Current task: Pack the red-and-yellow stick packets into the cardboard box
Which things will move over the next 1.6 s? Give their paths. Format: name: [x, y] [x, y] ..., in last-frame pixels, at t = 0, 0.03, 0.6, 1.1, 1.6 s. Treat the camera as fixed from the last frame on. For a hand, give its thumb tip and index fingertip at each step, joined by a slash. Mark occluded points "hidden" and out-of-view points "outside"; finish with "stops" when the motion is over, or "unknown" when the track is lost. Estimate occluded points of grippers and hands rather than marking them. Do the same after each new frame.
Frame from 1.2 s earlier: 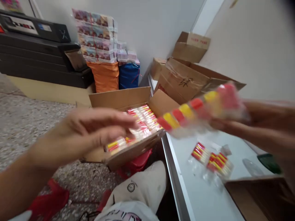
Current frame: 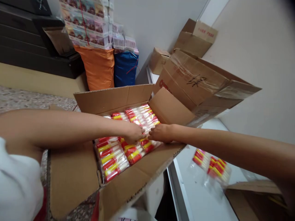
right hand: [158, 140]/[150, 140] [159, 142]/[152, 141] [149, 151]/[149, 143] [190, 100]/[183, 102] [215, 171]/[214, 167]

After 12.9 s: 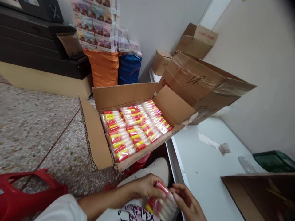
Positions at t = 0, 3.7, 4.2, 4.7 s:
open cardboard box of stick packets: [136, 129] [136, 129] [140, 129] [142, 127]
left hand: [169, 200]/[166, 195] [97, 160]/[102, 159] [133, 143]/[130, 129] [133, 143]/[129, 128]
right hand: [173, 194]/[170, 191] [169, 116]/[172, 121] [176, 128]/[179, 135] [187, 135]/[187, 142]

